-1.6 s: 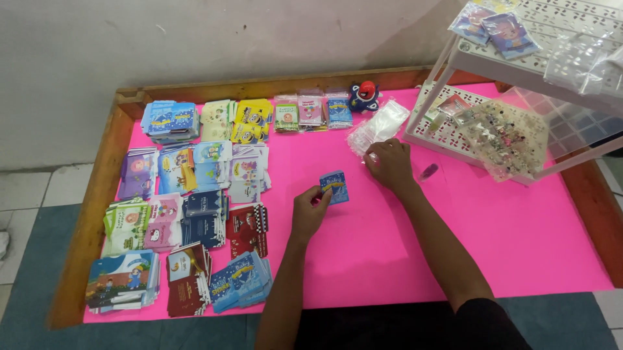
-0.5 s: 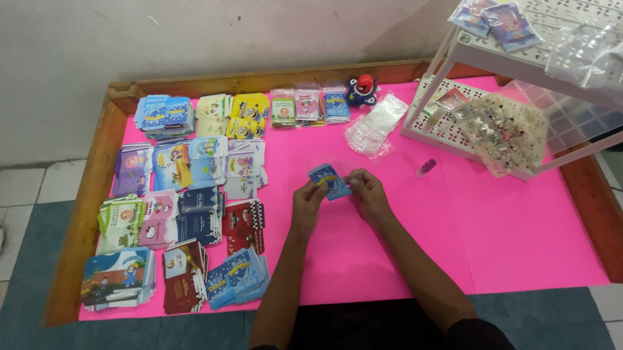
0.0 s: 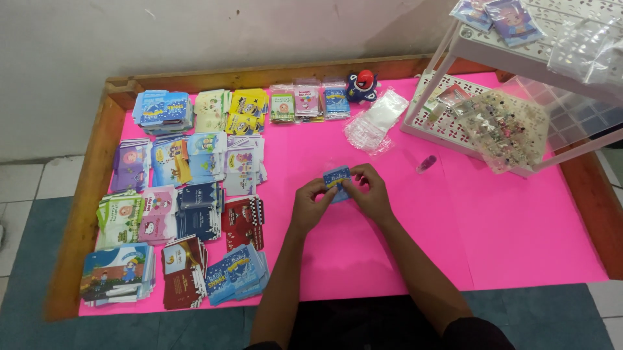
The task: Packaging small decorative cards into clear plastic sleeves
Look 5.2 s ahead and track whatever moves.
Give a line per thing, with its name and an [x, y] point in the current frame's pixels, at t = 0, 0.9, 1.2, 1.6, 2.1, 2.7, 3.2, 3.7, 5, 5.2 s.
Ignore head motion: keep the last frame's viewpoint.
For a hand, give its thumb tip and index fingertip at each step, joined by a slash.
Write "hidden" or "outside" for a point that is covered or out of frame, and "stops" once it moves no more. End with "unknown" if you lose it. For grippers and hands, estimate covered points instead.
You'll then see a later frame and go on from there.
blue starry card: [338, 183] [343, 180] [344, 184] [340, 183] [348, 200] [352, 224] [350, 197] [352, 168] [356, 177] [351, 182]
clear plastic sleeve: [336, 173] [341, 174] [336, 177] [330, 176] [331, 186] [333, 187] [329, 180] [339, 206] stops
left hand: [337, 191]/[337, 191] [338, 186]/[333, 180] [338, 190]/[334, 179] [319, 178]/[322, 174] [329, 185]/[327, 180] [331, 185]/[327, 179] [322, 181]/[328, 180] [343, 194]/[347, 191] [348, 198]/[348, 194] [344, 198]/[344, 199]
right hand: [342, 183]/[348, 174] [348, 179]/[349, 166] [343, 185]/[344, 175] [350, 181]/[350, 176] [347, 193]/[340, 177] [348, 217]/[334, 193] [351, 191]/[348, 171] [359, 161]/[365, 155] [356, 172]/[362, 165] [350, 179]/[354, 168]

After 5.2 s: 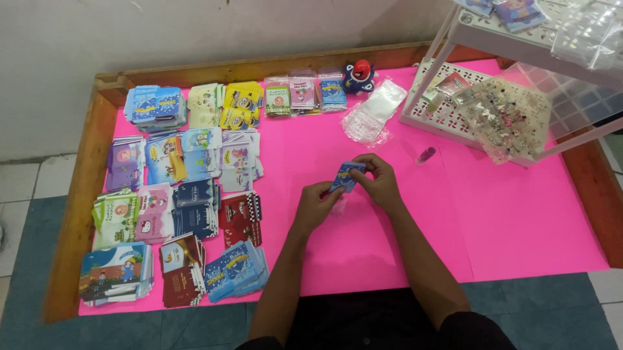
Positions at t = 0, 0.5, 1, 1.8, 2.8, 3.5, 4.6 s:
blue starry card: [348, 177] [334, 197] [330, 177] [331, 95] stops
clear plastic sleeve: [338, 199] [334, 193] [330, 172] [331, 91] stops
left hand: [341, 192]/[341, 194] [331, 183]/[339, 181] [324, 177]/[323, 173] [311, 173]/[314, 167] [326, 178]/[328, 174] [328, 183]/[331, 181] [145, 223]/[133, 217]
right hand: [347, 173]/[351, 161] [337, 185]/[337, 178] [342, 180]/[354, 149] [335, 111]/[336, 102] [337, 177]/[331, 169] [342, 181]/[334, 178] [337, 186]/[332, 180]

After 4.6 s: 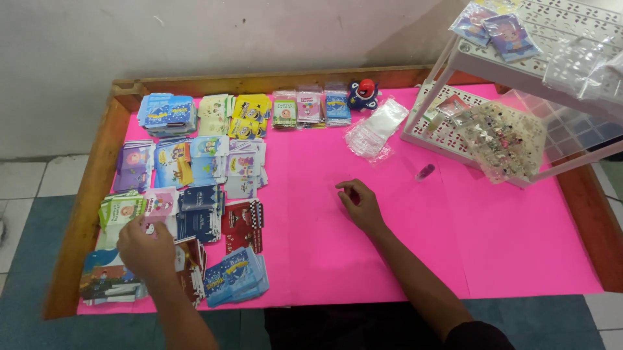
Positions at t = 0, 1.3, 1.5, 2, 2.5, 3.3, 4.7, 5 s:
green and white cartoon card: [122, 216] [121, 223] [108, 218] [322, 173] [335, 174] [328, 177] stops
left hand: [152, 224]/[141, 217] [103, 237]/[83, 228] [89, 230]/[87, 223] [298, 175]/[304, 165] [308, 186]/[321, 176] [328, 201]/[329, 198] [328, 203]/[338, 202] [322, 201]/[331, 202]
right hand: [341, 195]/[337, 189] [341, 197]/[337, 189] [341, 197]/[338, 189] [331, 205]/[348, 171] [341, 193]/[337, 193] [335, 198]/[338, 190] [342, 196]/[341, 188] [343, 199]/[340, 186]

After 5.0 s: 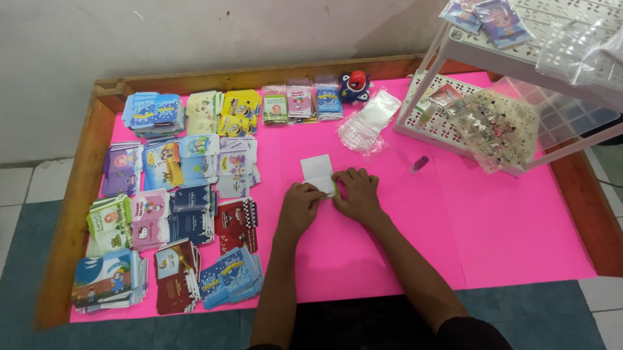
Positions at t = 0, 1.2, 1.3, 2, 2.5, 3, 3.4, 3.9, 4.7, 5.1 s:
green and white cartoon card: [318, 176] [324, 191] [322, 189] stops
purple glue stick: [420, 164] [420, 164] [420, 164] [351, 183] [338, 203] [347, 192] [339, 201] [346, 186] [341, 181] [348, 189]
left hand: [317, 198]/[326, 198] [312, 187]/[303, 163] [311, 187]/[311, 171] [312, 185]/[306, 183] stops
right hand: [338, 195]/[334, 181] [362, 172]/[360, 160] [395, 164]/[418, 153] [346, 190]/[346, 175] [328, 208]/[330, 199] [340, 194]/[345, 187] [328, 204]/[335, 197] [338, 189]/[343, 181] [334, 184]/[339, 176] [338, 190]/[343, 185]

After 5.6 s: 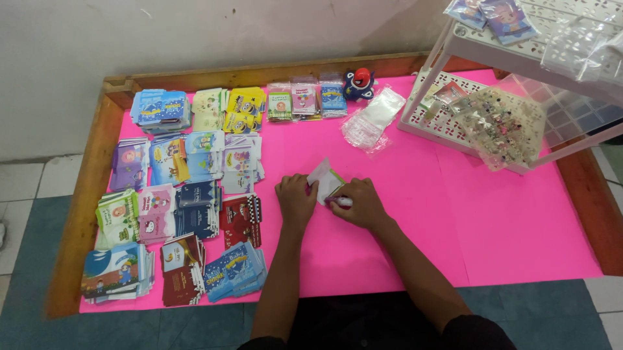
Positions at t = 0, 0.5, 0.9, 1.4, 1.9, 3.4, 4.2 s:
green and white cartoon card: [326, 182] [326, 178] [329, 181] [330, 183] [330, 184] [330, 173] [339, 181]
purple glue stick: [341, 200] [384, 158] [419, 153] stops
left hand: [316, 182]/[311, 180] [325, 181]/[310, 178] [334, 191]/[315, 157] [334, 189]/[328, 188] [333, 189]/[335, 182] [328, 182]/[332, 185] [332, 186]/[332, 187]
right hand: [330, 205]/[334, 198] [383, 162]/[384, 154] [409, 157]/[421, 146] [402, 159]/[418, 150] [369, 170]/[370, 158] [331, 188]/[334, 183] [343, 182]/[344, 184]

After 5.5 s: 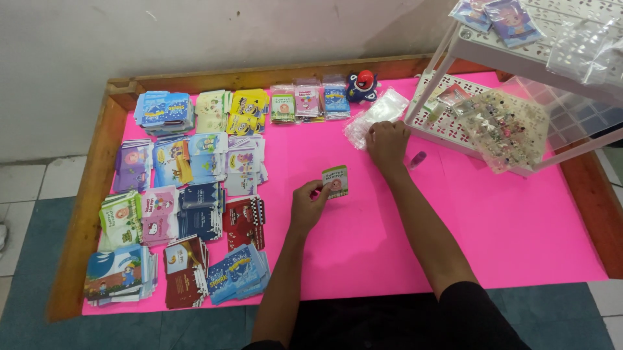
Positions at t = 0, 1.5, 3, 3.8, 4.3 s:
green and white cartoon card: [335, 182] [350, 179] [341, 197] [368, 172] [353, 173]
clear plastic sleeve: hidden [330, 177] [327, 180] [341, 200] [341, 203]
left hand: [331, 187]/[330, 188] [327, 186]/[332, 180] [320, 182]/[319, 178] [336, 192]/[335, 188] [338, 193]/[337, 189]
right hand: [369, 134]/[372, 132] [357, 178]/[357, 177] [346, 193]/[347, 192] [379, 169]/[380, 171] [363, 172]/[367, 176]

